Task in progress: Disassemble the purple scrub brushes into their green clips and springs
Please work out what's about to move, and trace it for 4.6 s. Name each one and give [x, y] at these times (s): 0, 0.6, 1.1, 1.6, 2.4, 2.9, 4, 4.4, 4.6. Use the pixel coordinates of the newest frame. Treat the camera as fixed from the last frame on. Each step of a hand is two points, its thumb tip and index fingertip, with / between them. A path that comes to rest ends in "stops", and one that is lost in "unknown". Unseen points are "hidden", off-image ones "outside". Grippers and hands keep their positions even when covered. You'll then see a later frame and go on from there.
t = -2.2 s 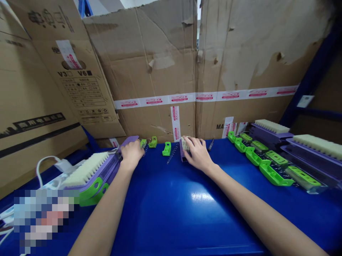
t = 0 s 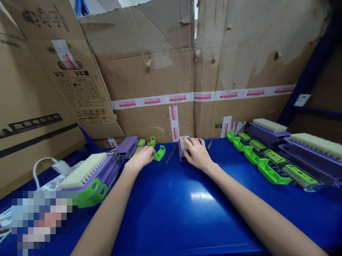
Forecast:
purple scrub brush body with white bristles: [183, 147] [183, 147] [183, 147] [183, 147] [183, 147] [183, 147] [149, 135] [126, 138] [124, 138]
green U-shaped clip: [160, 153] [150, 151] hidden hidden [149, 151] stops
metal coil spring: [171, 154] [171, 154] [171, 154] [159, 137] [146, 144] hidden [144, 151] stops
left hand: [153, 158]/[155, 157] [145, 157]/[145, 155] [159, 153]/[156, 147] [156, 146]/[156, 142] [147, 146]/[144, 145] [158, 142]/[155, 142] [153, 134]/[145, 129] [134, 136]/[121, 134] [133, 137]/[119, 134]

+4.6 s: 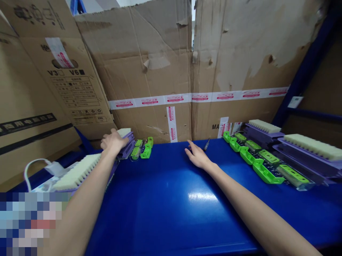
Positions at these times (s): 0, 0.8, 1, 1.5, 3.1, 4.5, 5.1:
purple scrub brush with white bristles: [80, 173] [80, 173] [80, 173] [80, 173] hidden [182, 150] [180, 150]
right hand: [186, 149]/[187, 140] [186, 149]/[187, 140] [186, 149]/[187, 140] [186, 150]/[187, 140] [186, 156]/[185, 152] [193, 139]/[192, 143] [193, 140]/[192, 140]

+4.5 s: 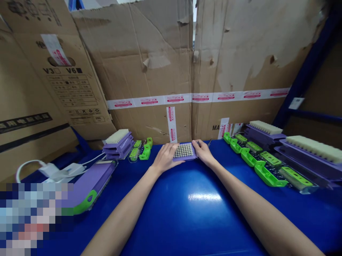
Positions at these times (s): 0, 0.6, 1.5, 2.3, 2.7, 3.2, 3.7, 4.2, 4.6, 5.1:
purple scrub brush with white bristles: [182, 151] [181, 152] [177, 151] [175, 150] stops
thin dark screwdriver: [209, 144] [209, 144] hidden [209, 145] [207, 142] [210, 136] [205, 141] [204, 142] [203, 143] [201, 147]
left hand: [184, 161]/[181, 145] [182, 158]/[180, 144] [178, 156]/[175, 143] [173, 157]/[174, 144] [179, 159]/[174, 144] [184, 152]/[176, 141] [190, 147]/[189, 143] stops
right hand: [193, 140]/[191, 144] [193, 141]/[192, 141] [195, 142]/[198, 137] [207, 148]/[207, 148] [209, 142]/[206, 139] [209, 132]/[204, 130] [207, 136]/[202, 134] [212, 136]/[211, 134] [212, 137]/[210, 137] [208, 145]/[206, 147]

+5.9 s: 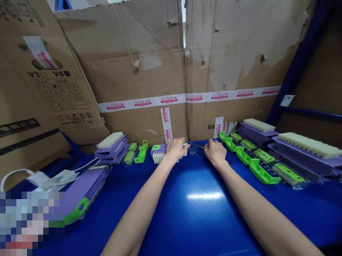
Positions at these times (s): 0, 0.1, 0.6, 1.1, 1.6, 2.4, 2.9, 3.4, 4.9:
purple scrub brush with white bristles: [168, 152] [168, 152] [168, 152] [169, 151] [174, 152] [178, 153] [177, 154] stops
green U-shaped clip: [156, 148] [156, 147] [156, 147] hidden hidden [167, 152] [166, 153] hidden hidden
thin dark screwdriver: [199, 146] [199, 145] [210, 150] stops
green and white brush insert: [185, 147] [187, 148] [191, 140] [189, 146] hidden hidden hidden hidden hidden
left hand: [189, 144]/[185, 144] [189, 142]/[185, 143] [187, 138]/[183, 137] [171, 152]/[167, 146] [176, 158]/[170, 146] [172, 155]/[167, 148] [171, 154]/[165, 147] [173, 163]/[171, 148] [173, 165]/[166, 148]
right hand: [207, 143]/[208, 144] [202, 142]/[202, 141] [191, 144]/[192, 138] [192, 146]/[190, 144] [191, 149]/[189, 143] [186, 145]/[184, 146] [183, 151]/[182, 145] [180, 161]/[178, 141] [179, 162]/[177, 141]

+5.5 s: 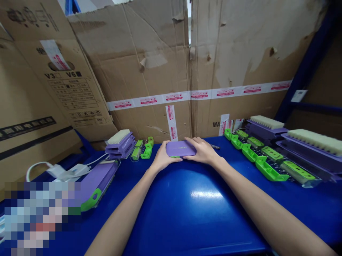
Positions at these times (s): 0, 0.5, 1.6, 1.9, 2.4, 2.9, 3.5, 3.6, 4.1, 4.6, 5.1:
green U-shaped clip: [174, 156] [171, 155] [168, 154] [166, 152] [161, 146] [164, 149] [164, 150] [164, 151] [163, 149] [159, 148] [159, 148]
metal coil spring: hidden hidden hidden hidden hidden hidden hidden hidden hidden [157, 144] [153, 132]
left hand: [181, 160]/[171, 142] [181, 159]/[172, 141] [177, 158]/[173, 149] [178, 157]/[171, 147] [172, 147]/[163, 141] [171, 149]/[167, 143] [170, 150]/[171, 145] [172, 150]/[172, 145] [170, 151]/[170, 149] [158, 140]/[156, 143] [152, 138]/[150, 143]
right hand: [184, 157]/[184, 138] [183, 157]/[184, 137] [183, 156]/[183, 141] [184, 155]/[185, 140] [187, 151]/[190, 138] [188, 151]/[190, 137] [188, 152]/[190, 138] [187, 152]/[190, 138] [186, 153]/[188, 139] [187, 150]/[191, 138] [187, 148]/[193, 136]

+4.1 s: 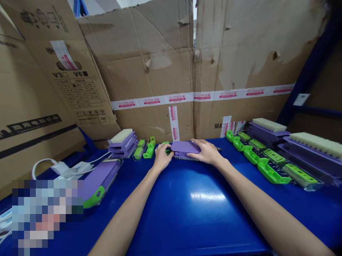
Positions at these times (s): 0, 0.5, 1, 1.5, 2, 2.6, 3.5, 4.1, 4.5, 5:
purple scrub brush with white bristles: [186, 149] [189, 146] [188, 145] [182, 145] [181, 144] stops
metal coil spring: hidden [159, 144] [156, 132] [167, 142] [167, 143] [168, 144] [172, 147] [171, 147] stops
green and white brush insert: hidden hidden [159, 120] [188, 136] [188, 136] [188, 136] [197, 145] [196, 144] stops
left hand: [172, 151]/[172, 149] [161, 140]/[159, 143] [155, 138]/[153, 142] [166, 140]/[164, 145] [166, 140]/[164, 143] [167, 140]/[167, 141] [181, 147]/[178, 141] [177, 143]/[176, 144] [175, 140]/[175, 150] [169, 137]/[171, 147]
right hand: [188, 154]/[190, 140] [189, 150]/[193, 138] [189, 148]/[196, 136] [186, 153]/[188, 135] [186, 152]/[187, 140] [185, 150]/[184, 148] [197, 135]/[199, 137] [196, 139]/[197, 135] [196, 138]/[197, 131] [197, 141]/[195, 141]

